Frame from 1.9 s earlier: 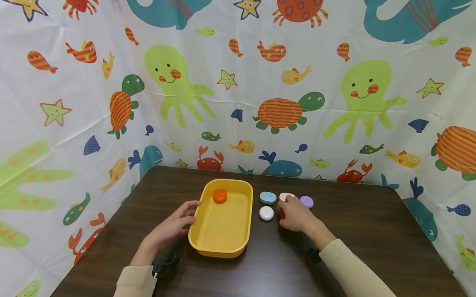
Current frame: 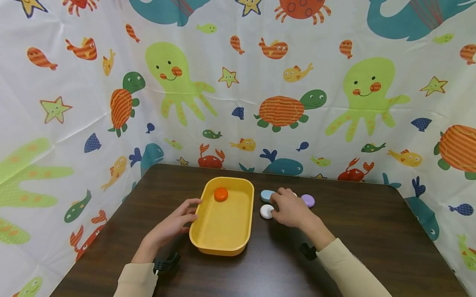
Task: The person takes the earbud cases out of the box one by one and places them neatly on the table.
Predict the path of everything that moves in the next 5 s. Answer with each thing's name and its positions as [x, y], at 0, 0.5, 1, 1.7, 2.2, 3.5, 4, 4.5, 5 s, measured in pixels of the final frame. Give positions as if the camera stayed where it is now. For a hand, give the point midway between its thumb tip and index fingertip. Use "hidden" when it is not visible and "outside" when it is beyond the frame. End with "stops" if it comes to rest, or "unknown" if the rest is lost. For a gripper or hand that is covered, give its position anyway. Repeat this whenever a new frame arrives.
right hand: [257, 206] [249, 204] [242, 201] [230, 199] [221, 196] [204, 196] [202, 200] [200, 203] [201, 206]

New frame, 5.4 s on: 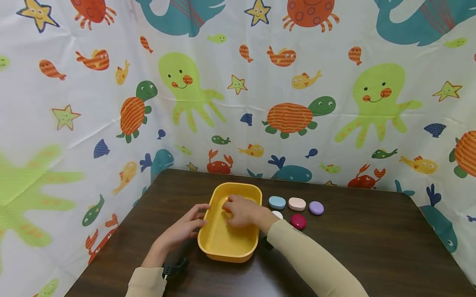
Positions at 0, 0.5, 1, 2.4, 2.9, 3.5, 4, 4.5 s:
orange round earbud case: [226, 208] [226, 210] [228, 211] [229, 217] [234, 216] [243, 214] [253, 211] [265, 212]
right hand: [212, 214] [212, 214] [213, 214] [214, 220] [218, 217] [226, 216] [236, 212] [247, 212]

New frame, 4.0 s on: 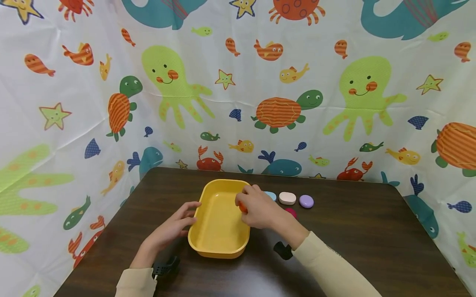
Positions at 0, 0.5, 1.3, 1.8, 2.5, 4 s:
orange round earbud case: [243, 208] [256, 208] [278, 208] [289, 208] [302, 210] [305, 216]
right hand: [227, 210] [238, 208] [260, 209] [271, 209] [284, 211] [286, 217]

